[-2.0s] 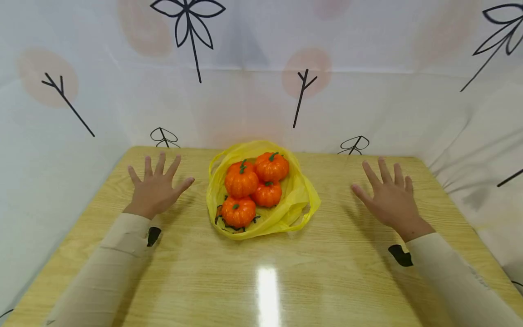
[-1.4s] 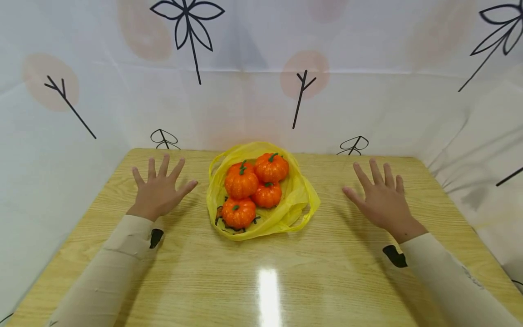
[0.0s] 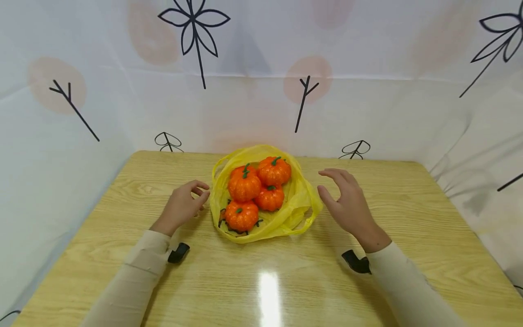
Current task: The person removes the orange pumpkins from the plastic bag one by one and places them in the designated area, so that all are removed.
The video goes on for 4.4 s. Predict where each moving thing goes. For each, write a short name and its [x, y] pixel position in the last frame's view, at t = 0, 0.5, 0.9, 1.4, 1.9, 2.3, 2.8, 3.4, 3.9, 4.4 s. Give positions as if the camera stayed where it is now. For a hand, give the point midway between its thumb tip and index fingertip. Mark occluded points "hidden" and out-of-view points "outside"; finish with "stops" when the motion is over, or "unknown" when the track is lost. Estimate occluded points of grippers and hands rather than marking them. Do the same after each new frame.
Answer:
left hand: [217, 191] [217, 195] [219, 199] [219, 200] [221, 202] stops
right hand: [327, 181] [320, 179] [314, 176] [306, 170] [296, 160] [291, 154] [287, 157] [284, 164] [283, 166] [283, 168]

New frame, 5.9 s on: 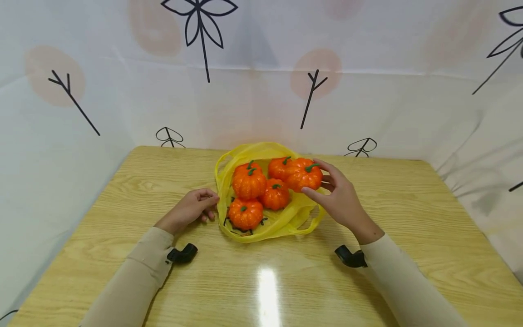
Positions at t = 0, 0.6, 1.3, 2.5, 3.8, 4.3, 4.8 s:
small orange pumpkin: [303, 175] [317, 170] [328, 168] [340, 177] [341, 181] stops
right hand: [315, 174] [328, 169] [339, 165] [350, 172] [351, 177] stops

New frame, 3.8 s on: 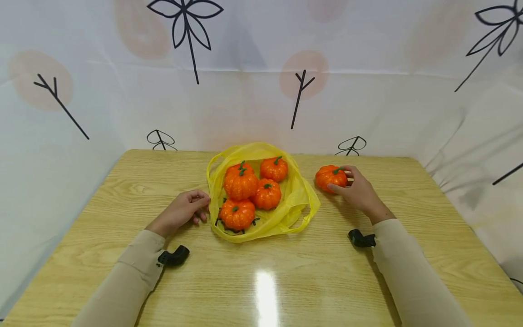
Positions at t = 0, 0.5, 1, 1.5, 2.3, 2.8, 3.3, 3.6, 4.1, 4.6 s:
right hand: [341, 175] [342, 175] [340, 174] [346, 163] [338, 156] [321, 162] [303, 168] [293, 171] [279, 172] [268, 172]

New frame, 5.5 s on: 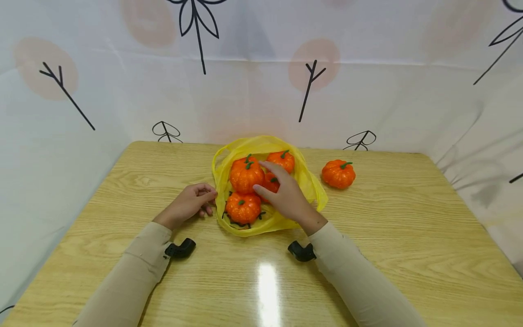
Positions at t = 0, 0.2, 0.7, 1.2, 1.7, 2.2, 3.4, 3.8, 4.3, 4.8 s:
small orange pumpkin: [247, 178] [247, 178] [247, 178] [248, 179] [249, 180] [252, 178] [262, 181] [268, 183] [278, 184] [293, 185]
right hand: [262, 174] [261, 176] [261, 178] [262, 179] [262, 180] [264, 177] [275, 183] [282, 185] [296, 184] [309, 188]

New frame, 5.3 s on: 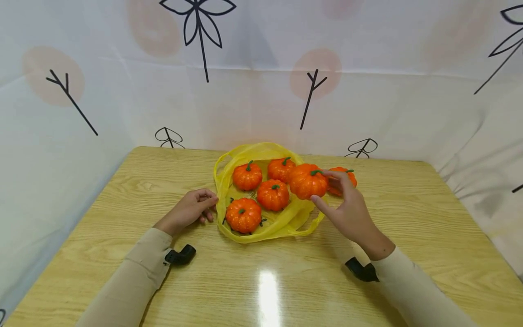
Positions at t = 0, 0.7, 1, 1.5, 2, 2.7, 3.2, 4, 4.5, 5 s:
small orange pumpkin: [309, 182] [336, 166] [345, 165] [359, 161] [369, 162] [374, 169] [373, 175] [372, 179] stops
right hand: [326, 186] [353, 169] [362, 166] [378, 163] [388, 163] [391, 168] [390, 173] [388, 175] [388, 175] [384, 169]

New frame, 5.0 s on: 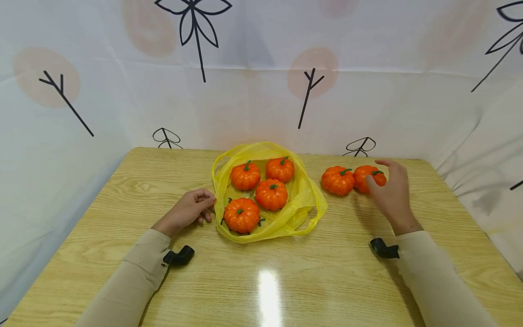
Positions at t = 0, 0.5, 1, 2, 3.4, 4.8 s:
right hand: [382, 168] [358, 173] [332, 182] [280, 209] [250, 214] [253, 217]

